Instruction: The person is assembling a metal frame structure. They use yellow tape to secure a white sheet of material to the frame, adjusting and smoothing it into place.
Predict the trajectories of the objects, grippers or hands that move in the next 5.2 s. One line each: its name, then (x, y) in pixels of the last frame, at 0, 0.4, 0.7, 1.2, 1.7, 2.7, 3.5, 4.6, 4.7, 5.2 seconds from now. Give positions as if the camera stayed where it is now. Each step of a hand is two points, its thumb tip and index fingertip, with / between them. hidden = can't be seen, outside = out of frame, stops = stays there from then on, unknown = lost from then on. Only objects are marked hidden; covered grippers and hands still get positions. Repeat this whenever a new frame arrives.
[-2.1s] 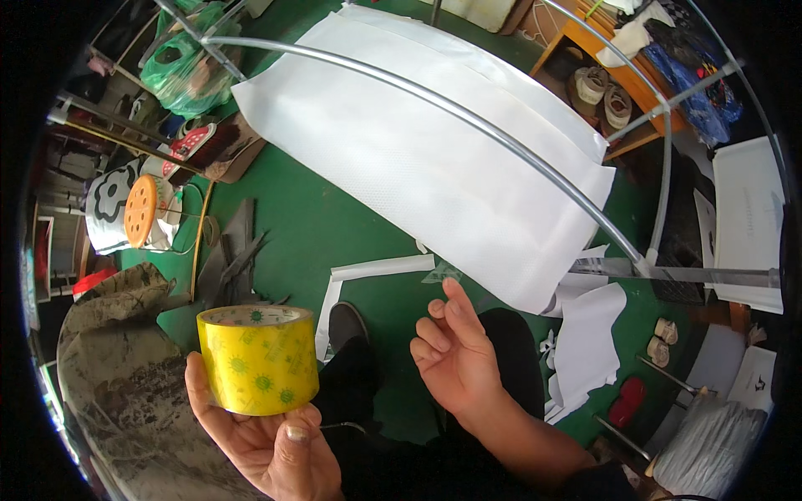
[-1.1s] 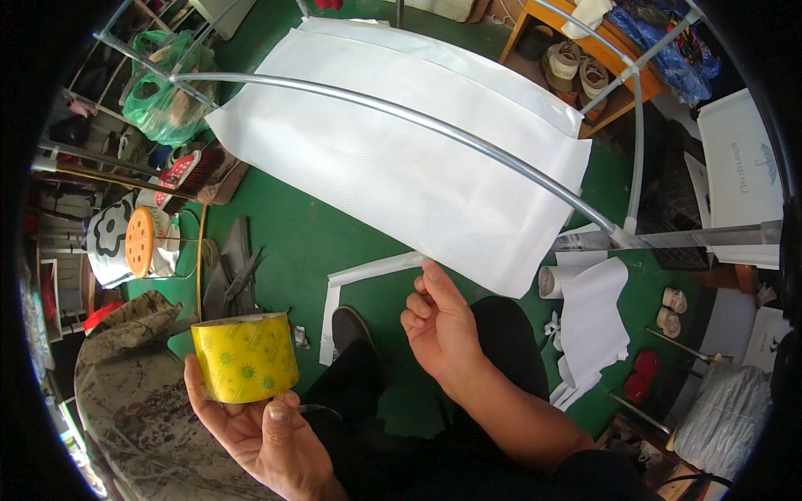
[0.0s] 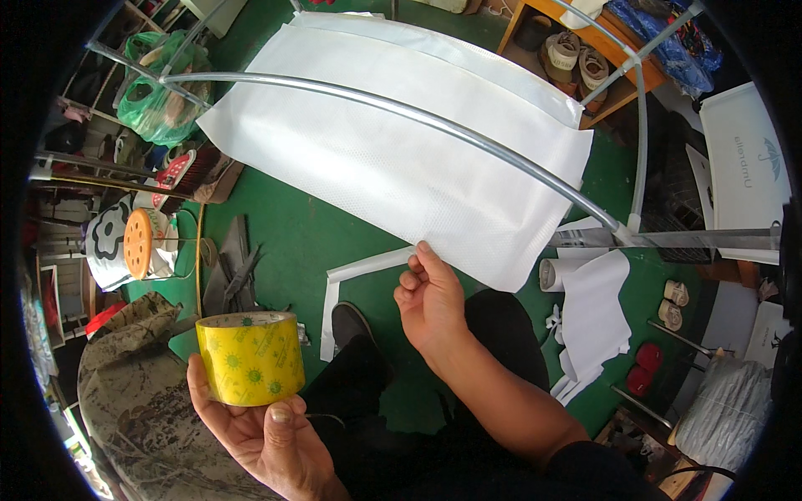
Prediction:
yellow tape roll: (251, 357) (256, 359) (259, 360) (260, 363) (261, 357) (194, 358) (291, 220) (287, 192) stops
large white sheet: (403, 145) (404, 145) (403, 145) (401, 145) (380, 132) (380, 132) (380, 132) (365, 118) stops
left hand: (280, 401)/(195, 358) (284, 401)/(200, 355) (285, 405)/(202, 357) (292, 407)/(203, 359) (296, 396)/(208, 348) (235, 384)/(173, 354) (293, 227)/(280, 222) (288, 199)/(281, 197) stops
right hand: (425, 244)/(424, 257) (421, 243)/(421, 250) (416, 241)/(419, 244) (415, 239)/(419, 244) (424, 292)/(418, 290) (359, 235)/(359, 228) (324, 185)/(329, 177) (326, 177)/(337, 173) (319, 178)/(337, 174) (335, 194)/(362, 181)

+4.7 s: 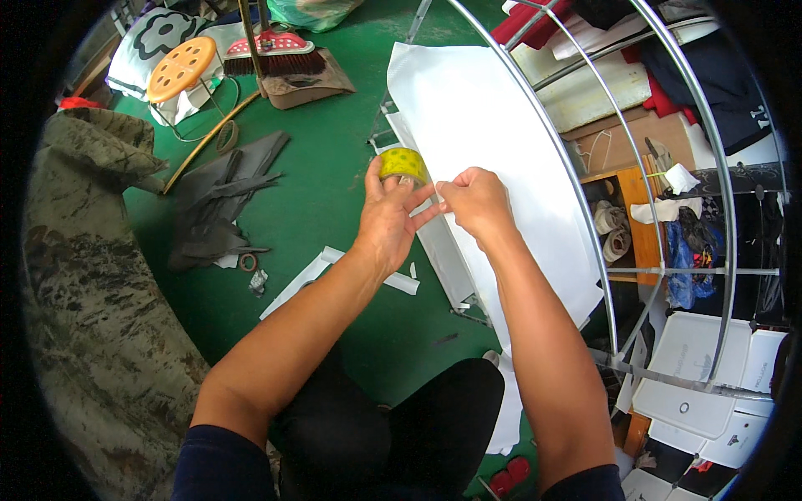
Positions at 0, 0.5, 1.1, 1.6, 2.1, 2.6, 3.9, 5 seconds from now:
yellow tape roll: (401, 167) (399, 167) (358, 192) (407, 329) (455, 423) (478, 424) (532, 293) (385, 270)
left hand: (410, 177)/(382, 161) (406, 177)/(377, 161) (363, 209)/(354, 178) (410, 336)/(420, 286) (449, 424)/(461, 390) (476, 440)/(493, 406) (541, 422)/(616, 422) (364, 234)/(381, 237)
right hand: (441, 185)/(450, 194) (444, 208)/(463, 215) (429, 221)/(436, 208) (437, 318)/(436, 283) (482, 404)/(491, 399) (506, 417)/(517, 424) (644, 485)/(655, 476) (457, 118)/(455, 117)

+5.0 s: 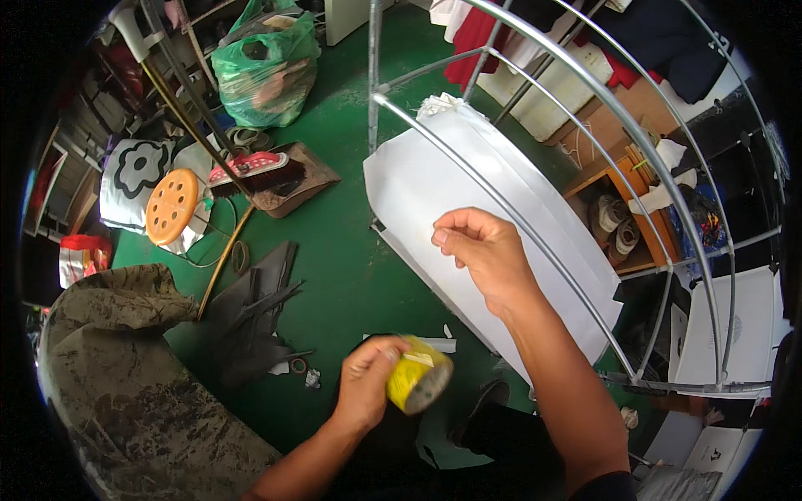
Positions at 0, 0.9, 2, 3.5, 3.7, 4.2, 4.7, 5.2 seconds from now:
yellow tape roll: (417, 374) (349, 216) (352, 195) (361, 196) (361, 196) (362, 199) (318, 215) (360, 263)
large white sheet: (499, 232) (499, 232) (483, 226) (477, 226) (477, 225) (477, 227) (485, 230) (485, 230)
left hand: (392, 352)/(406, 349) (361, 214)/(328, 206) (372, 196)/(341, 186) (374, 196)/(352, 187) (374, 194)/(352, 186) (374, 197)/(352, 188) (313, 209)/(303, 201) (370, 255)/(370, 249)
right hand: (437, 235)/(435, 231) (389, 187)/(378, 180) (385, 187)/(379, 181) (375, 193)/(366, 180) (376, 192)/(368, 177) (382, 202)/(373, 193) (395, 207)/(390, 194) (400, 254)/(399, 234)

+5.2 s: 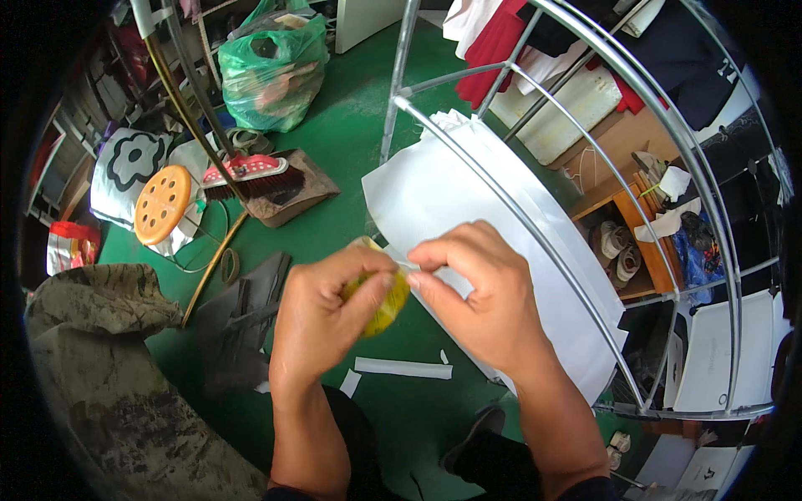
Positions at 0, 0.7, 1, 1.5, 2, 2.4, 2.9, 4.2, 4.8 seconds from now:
yellow tape roll: (375, 288) (497, 396) (484, 410) (402, 361) (319, 272) stops
left hand: (385, 279)/(386, 272) (521, 474)/(564, 458) (515, 497)/outside (376, 449)/(374, 423) (299, 241)/(311, 234) stops
right hand: (421, 281)/(424, 258) (570, 495)/(585, 483) outside outside/(569, 497) (449, 215)/(448, 209) (433, 153)/(444, 147) (422, 148)/(432, 148) (430, 143)/(431, 141) (432, 142)/(432, 142)

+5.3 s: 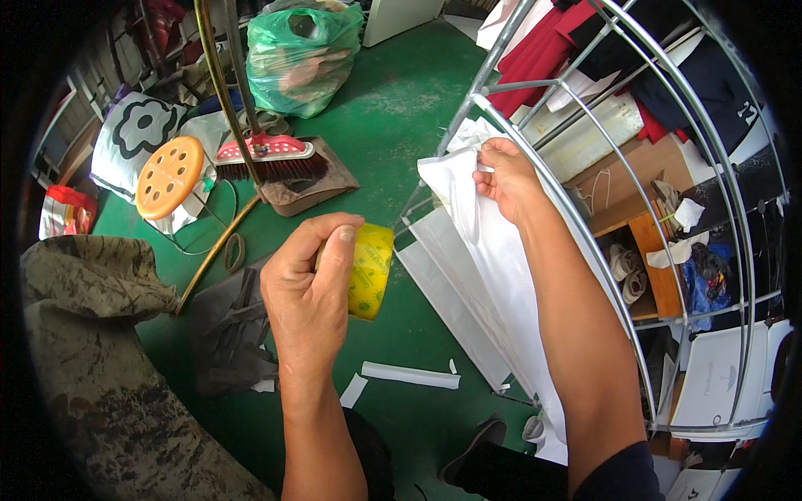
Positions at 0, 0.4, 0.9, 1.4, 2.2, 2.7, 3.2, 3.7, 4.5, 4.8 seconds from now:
yellow tape roll: (368, 271) (367, 272) (370, 272) (382, 279) (455, 333) (466, 321) (533, 371) (561, 448) (568, 358) (581, 370)
right hand: (484, 147)/(482, 149) (473, 151)/(474, 146) (468, 159)/(479, 150) (476, 167)/(474, 156) (474, 293)/(479, 277) (503, 294)/(510, 291) (614, 456)/(623, 454) outside (632, 381)/(637, 365) (611, 398)/(651, 340)

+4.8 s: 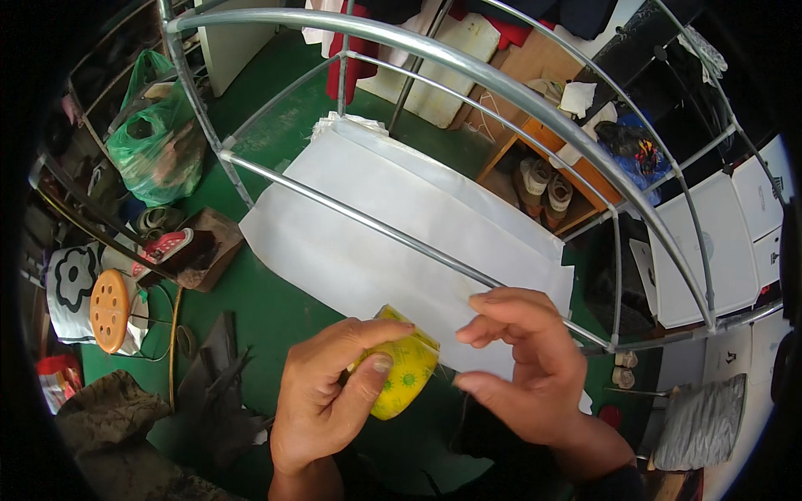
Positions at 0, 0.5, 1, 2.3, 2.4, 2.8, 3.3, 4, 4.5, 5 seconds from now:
yellow tape roll: (399, 364) (421, 363) (429, 415) (301, 351) (268, 344) (239, 376) (239, 430) (251, 428) (266, 433) (266, 433)
clear tape piece: (467, 291) (476, 285) hidden hidden hidden hidden hidden hidden (453, 295) (468, 271)
clear tape piece: hidden hidden hidden hidden hidden (414, 407) (445, 402) (443, 384) (434, 344) (444, 319)
left hand: (380, 358)/(402, 330) (424, 373)/(437, 353) (459, 485)/(484, 480) (288, 372)/(292, 338) (261, 343)/(266, 316) (245, 371)/(240, 358) (243, 431)/(233, 423) (262, 437)/(251, 421) (314, 377)/(301, 353) (433, 313)/(427, 282)
right hand: (462, 380)/(487, 302) (477, 357)/(495, 298) (546, 500)/(644, 418) outside/(631, 464) outside/(588, 413) (429, 397)/(446, 320) (461, 392)/(474, 329) (456, 373)/(465, 325) (451, 343)/(459, 308) (461, 321)/(472, 286)

